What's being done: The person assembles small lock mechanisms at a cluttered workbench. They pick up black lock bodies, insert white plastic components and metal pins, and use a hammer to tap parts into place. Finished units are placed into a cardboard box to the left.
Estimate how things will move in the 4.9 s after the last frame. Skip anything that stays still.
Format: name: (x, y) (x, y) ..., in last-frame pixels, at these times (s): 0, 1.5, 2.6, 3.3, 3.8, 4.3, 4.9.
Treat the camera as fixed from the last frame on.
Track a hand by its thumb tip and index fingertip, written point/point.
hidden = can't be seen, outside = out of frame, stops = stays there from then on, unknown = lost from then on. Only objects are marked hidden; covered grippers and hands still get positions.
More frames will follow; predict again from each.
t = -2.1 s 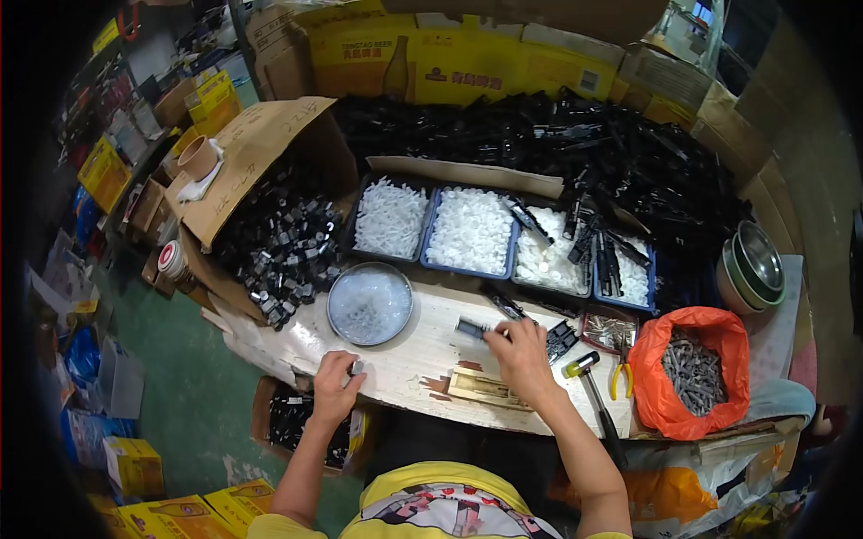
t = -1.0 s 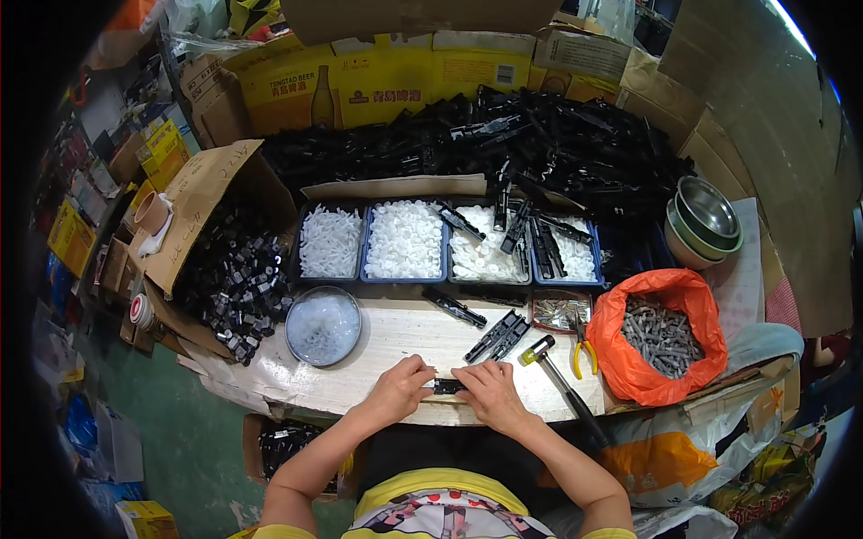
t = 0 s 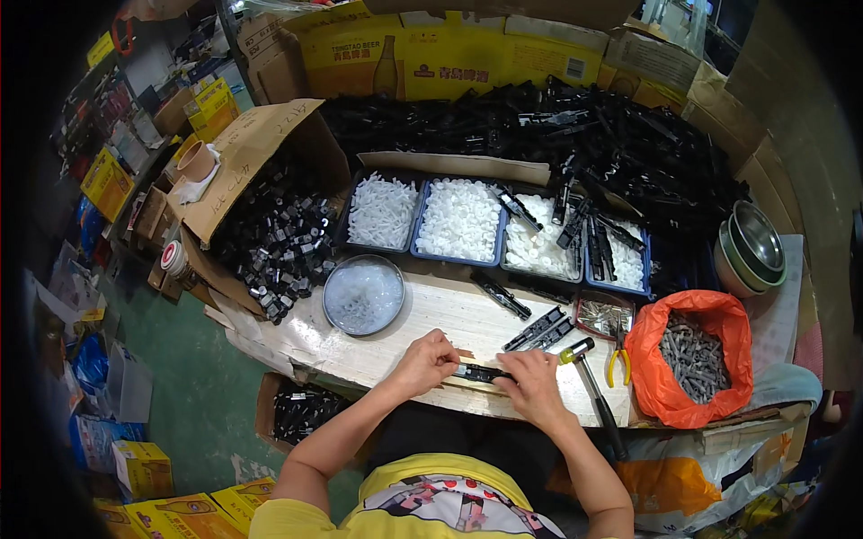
white plastic gear: hidden (441, 211) (487, 359) (468, 364) hidden hidden hidden
small metal pin: hidden hidden (498, 352) (473, 366) hidden hidden hidden
left hand: (456, 368)/(457, 363) (445, 218)/(449, 210) (484, 367)/(490, 350) (464, 372)/(470, 358) (501, 330)/(497, 320) (520, 244)/(513, 241) (521, 258)/(521, 256)
right hand: (500, 380)/(500, 358) (613, 318)/(609, 308) (505, 362)/(502, 353) (482, 374)/(481, 368) (580, 331)/(582, 324) (602, 323)/(604, 315) (604, 315)/(602, 308)

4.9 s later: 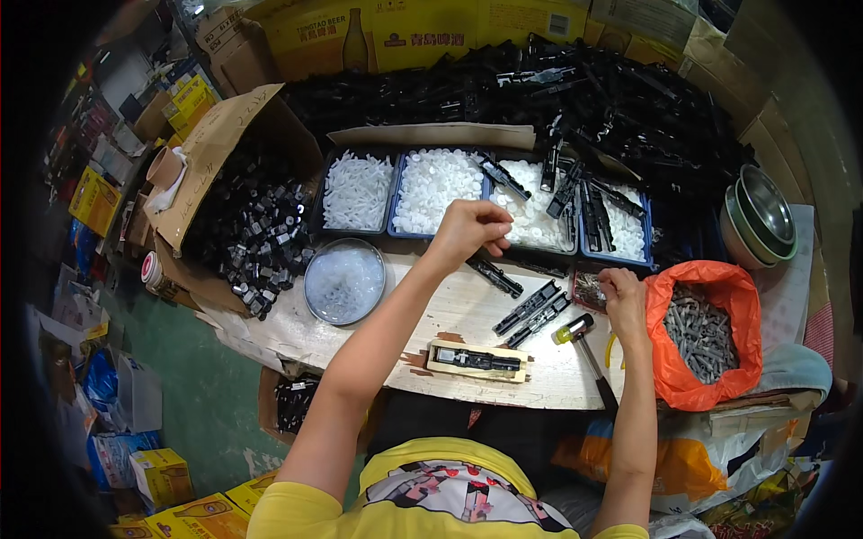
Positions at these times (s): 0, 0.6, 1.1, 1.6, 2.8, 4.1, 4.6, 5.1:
white plastic gear: (507, 226) (491, 338) (482, 346) (473, 360) hidden hidden hidden hidden
white plastic gear: hidden hidden hidden hidden hidden (510, 314) (503, 323) (495, 342)
small metal pin: (601, 284) (499, 332) (486, 346) hidden hidden hidden hidden hidden
small metal pin: hidden hidden hidden hidden hidden (520, 321) (508, 325) (502, 341)
left hand: (507, 231)/(507, 228) (485, 336)/(492, 331) (473, 345)/(480, 340) (464, 372)/(470, 352) (616, 240)/(616, 238) (502, 302)/(514, 301) (494, 312)/(508, 313) (486, 339)/(497, 334)
right hand: (602, 287)/(599, 280) (514, 338)/(506, 329) (493, 352)/(495, 344) (487, 368)/(483, 361) (598, 296)/(597, 288) (531, 327)/(531, 321) (517, 333)/(517, 327) (506, 345)/(506, 339)

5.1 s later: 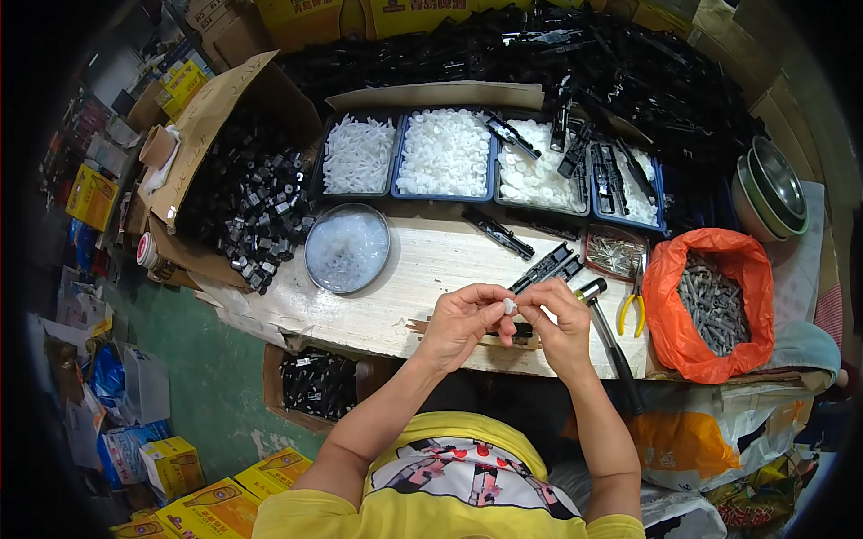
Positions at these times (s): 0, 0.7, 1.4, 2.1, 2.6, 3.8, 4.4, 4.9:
white plastic gear: (508, 306) (497, 313) (487, 323) hidden hidden hidden hidden hidden
white plastic rod: hidden hidden hidden hidden hidden (347, 140) (347, 251) (385, 259)
left hand: (499, 303)/(510, 297) (486, 317)/(490, 302) (480, 332)/(479, 327) (482, 317)/(482, 302) (380, 175)/(379, 172) (360, 148)/(354, 140) (349, 253)/(348, 246) (372, 261)/(373, 254)
right hand: (519, 309)/(519, 303) (510, 325)/(511, 318) (503, 329)/(504, 325) (699, 317)/(712, 301) (710, 328)/(708, 311) (718, 309)/(724, 301) (713, 297)/(716, 287) (588, 314)/(587, 302)

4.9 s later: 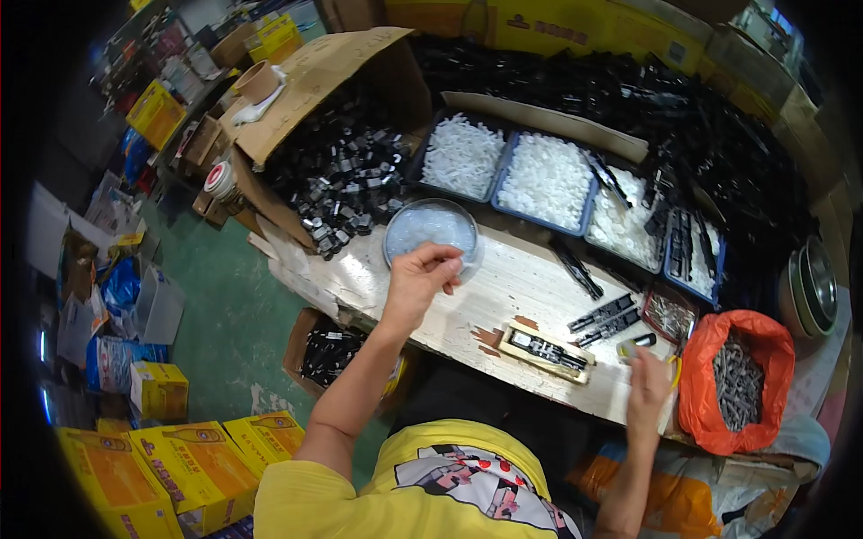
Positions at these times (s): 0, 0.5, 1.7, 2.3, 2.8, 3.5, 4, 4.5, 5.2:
black lock cover: (607, 178) (607, 178) (607, 178) (607, 178) (607, 178) (607, 178) (602, 160) (574, 326) (529, 343)
white plastic rod: (465, 264) (523, 323) (546, 348) hidden hidden hidden hidden hidden hidden
grey slider bar: (631, 349) (547, 333) (568, 360) (564, 360) (560, 357) (564, 363) (564, 363) hidden hidden
left hand: (452, 263)/(454, 257) (514, 310)/(517, 307) (537, 358)/(545, 337) (535, 359)/(541, 356) (534, 358)/(539, 355) (532, 361)/(539, 358) (533, 360)/(538, 358) (513, 360)/(519, 330) (509, 354)/(518, 326)
right hand: (633, 360)/(634, 350) (551, 345)/(555, 330) (579, 368)/(583, 365) (574, 362)/(581, 365) (571, 360)/(581, 363) (655, 226)/(651, 212) (602, 175)/(598, 165) (565, 337)/(576, 313) (532, 357)/(537, 331)

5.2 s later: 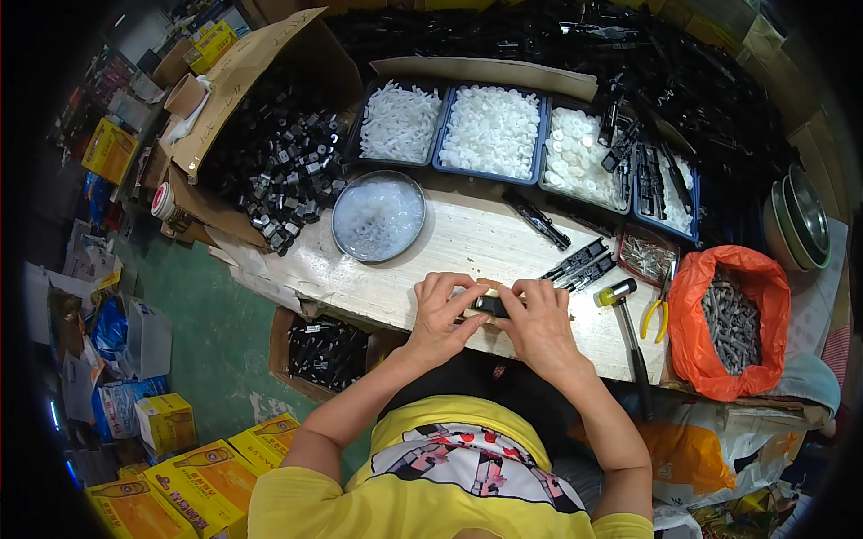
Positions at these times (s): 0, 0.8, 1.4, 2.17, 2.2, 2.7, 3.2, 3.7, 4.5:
black lock body: (495, 311) (495, 311) (495, 311) (495, 311) (495, 311) (495, 311) (495, 311) (495, 311) (499, 291)
black lock cover: (495, 306) (515, 316) (515, 316) (515, 316) (515, 316) (515, 316) (515, 316) (515, 316) (501, 290)
yellow-headed hammer: (632, 338) (611, 331) (587, 356) (566, 336) (567, 334) (544, 315) (530, 347) (569, 356) (623, 334)
left hand: (481, 319)/(486, 288) (474, 317)/(512, 311) (480, 324)/(516, 315) (479, 310)/(511, 277) (480, 309)/(510, 275) (456, 320)/(455, 268) (440, 316)/(441, 256) (477, 321)/(492, 272) (489, 265)/(503, 239)
right hand: (506, 320)/(507, 291) (611, 338)/(615, 322) (567, 350)/(573, 332) (546, 321)/(553, 313) (547, 317)/(554, 312) (514, 306)/(523, 301) (497, 332)/(504, 318) (543, 338)/(549, 324) (652, 310)/(661, 312)

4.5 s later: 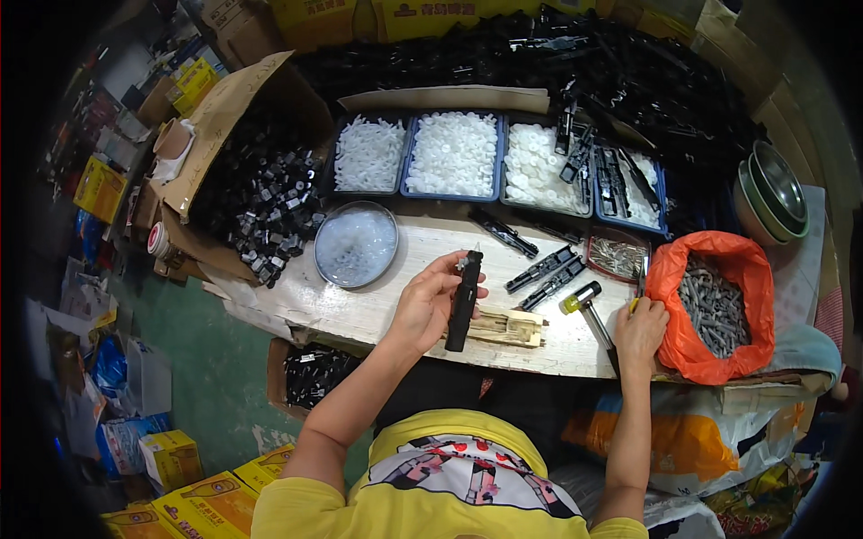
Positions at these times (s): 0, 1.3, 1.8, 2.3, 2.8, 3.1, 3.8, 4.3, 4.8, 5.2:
black lock body: (464, 302) (406, 381) (324, 381) hidden hidden hidden hidden hidden hidden hidden
black lock cover: (464, 300) (407, 379) (324, 381) hidden hidden hidden hidden hidden hidden hidden
yellow-handled pliers: (638, 299) (481, 364) (630, 301) (621, 315) stops
black lock body: (504, 233) (504, 233) (504, 233) (504, 233) (502, 235) (510, 324) (478, 319) (479, 319) (492, 324) (492, 324)
small black and silver latch: hidden hidden hidden hidden (275, 270) (300, 284) (450, 320) (452, 314) (460, 318) (460, 318)
left hand: (459, 280)/(471, 255) (438, 345)/(455, 354) (342, 364)/(334, 362) (284, 274)/(269, 267) (280, 272)/(269, 265) (304, 287)/(293, 277) (460, 326)/(463, 314) (460, 317)/(463, 308) (465, 253)/(456, 241) (457, 164)/(445, 157)
right hand: (631, 307)/(641, 308) (492, 379)/(504, 368) (625, 301)/(637, 304) (596, 281)/(598, 271) (513, 249)/(506, 238) (529, 336)/(519, 324) (504, 330)/(495, 319) (507, 334)/(492, 322) (611, 275)/(612, 267) (619, 265)/(620, 258)

